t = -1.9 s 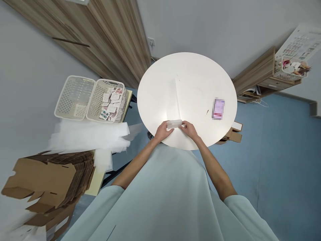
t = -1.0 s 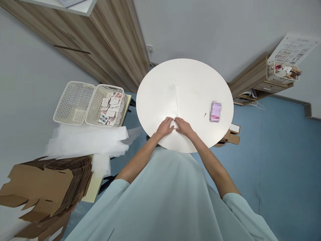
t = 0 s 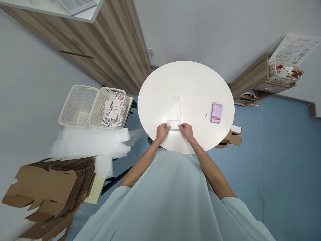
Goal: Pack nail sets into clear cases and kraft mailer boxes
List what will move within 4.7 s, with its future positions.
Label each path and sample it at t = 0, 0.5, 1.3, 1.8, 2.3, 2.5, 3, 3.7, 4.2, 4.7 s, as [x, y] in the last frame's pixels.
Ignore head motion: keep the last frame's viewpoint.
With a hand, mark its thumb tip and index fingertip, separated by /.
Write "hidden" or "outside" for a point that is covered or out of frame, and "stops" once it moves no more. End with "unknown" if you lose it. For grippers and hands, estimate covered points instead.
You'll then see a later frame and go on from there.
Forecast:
white foam-wrapped nail case: [174, 125] [175, 125] [173, 127] [174, 124] [174, 127] [175, 136] [175, 128] [172, 124] [163, 122] [160, 123]
left hand: [170, 127]/[169, 125] [172, 129]/[176, 122] [171, 129]/[170, 131] [171, 127]/[167, 125] [172, 132]/[174, 124] [172, 142]/[173, 132] [172, 131]/[169, 134] [171, 130]/[165, 128] [159, 129]/[158, 129] [156, 129]/[156, 124]
right hand: [179, 125]/[179, 126] [176, 131]/[174, 123] [179, 130]/[178, 129] [179, 127]/[181, 122] [177, 134]/[176, 126] [177, 142]/[176, 134] [180, 130]/[180, 130] [175, 132]/[175, 126] [164, 133]/[163, 125] [161, 132]/[161, 126]

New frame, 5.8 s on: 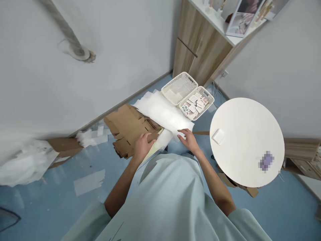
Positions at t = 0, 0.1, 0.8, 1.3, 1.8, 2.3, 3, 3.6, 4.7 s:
kraft mailer box: [128, 127] [128, 127] [128, 127] [129, 127] [122, 120] [230, 119] [239, 147] [235, 147] [237, 150]
left hand: [155, 139]/[153, 134] [151, 142]/[149, 137] [145, 139]/[147, 139] [145, 138]/[147, 139] [130, 136]/[136, 122] [228, 139]/[245, 137] [232, 158]/[237, 160] [223, 153]/[226, 151] unknown
right hand: [179, 135]/[177, 131] [172, 135]/[170, 131] [155, 144]/[152, 140] [153, 146]/[154, 144] unknown

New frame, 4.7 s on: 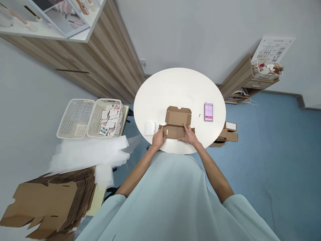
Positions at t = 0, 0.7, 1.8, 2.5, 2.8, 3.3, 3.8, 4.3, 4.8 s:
right hand: [178, 139]/[183, 122] [178, 139]/[183, 123] [178, 140]/[182, 123] [193, 134]/[193, 135] [189, 133]/[189, 134] [186, 132]/[186, 135] [185, 133]/[188, 135] [188, 133]/[189, 137] [184, 131]/[185, 134]

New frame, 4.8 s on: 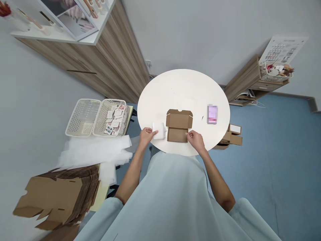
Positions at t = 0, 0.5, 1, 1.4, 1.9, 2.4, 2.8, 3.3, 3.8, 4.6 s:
white foam-wrapped nail case: [159, 131] [174, 135] [177, 135] [177, 136] [175, 138] [175, 138] [175, 138] hidden hidden hidden
left hand: [157, 131]/[151, 131] [173, 135]/[167, 134] [174, 137]/[174, 133] [174, 139]/[176, 136] [166, 125]/[161, 116] [168, 122]/[163, 112] [168, 124]/[165, 114] [169, 139]/[168, 129] [167, 141]/[169, 132] [167, 140]/[168, 135]
right hand: [186, 133]/[187, 136] [177, 135]/[180, 131] [181, 136]/[181, 134] [181, 138]/[180, 137] [189, 124]/[193, 118] [186, 121]/[190, 115] [186, 121]/[190, 114] [186, 138]/[186, 130] [188, 141]/[186, 135] [187, 140]/[186, 137]

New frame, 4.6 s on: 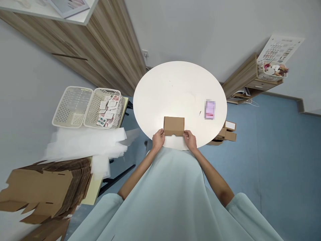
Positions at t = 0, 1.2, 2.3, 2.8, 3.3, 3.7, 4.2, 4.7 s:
kraft mailer box: [174, 126] [177, 129] [178, 131] [177, 144] [199, 145] [235, 139] [239, 134] [233, 133]
left hand: [164, 134]/[164, 129] [167, 129]/[166, 126] [169, 135]/[168, 131] [168, 152]/[167, 147] [189, 150]/[190, 144] [228, 143]/[228, 139] unknown
right hand: [184, 134]/[183, 132] [188, 129]/[187, 126] [189, 132]/[189, 129] [185, 152]/[185, 149] [207, 155]/[206, 152] [247, 147]/[242, 146] [250, 139]/[246, 140] [241, 137]/[240, 138]

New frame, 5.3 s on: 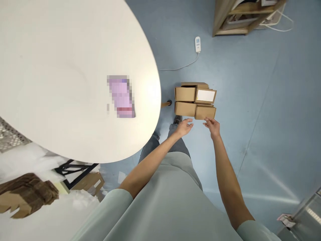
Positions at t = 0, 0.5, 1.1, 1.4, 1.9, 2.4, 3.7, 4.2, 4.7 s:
left hand: [193, 124]/[193, 121] [154, 139]/[157, 140] [82, 164]/[83, 167] outside/[5, 215] outside outside outside outside outside
right hand: [205, 118]/[205, 118] [162, 130]/[163, 128] [93, 158]/[97, 154] [9, 206]/[23, 196] outside outside outside outside outside

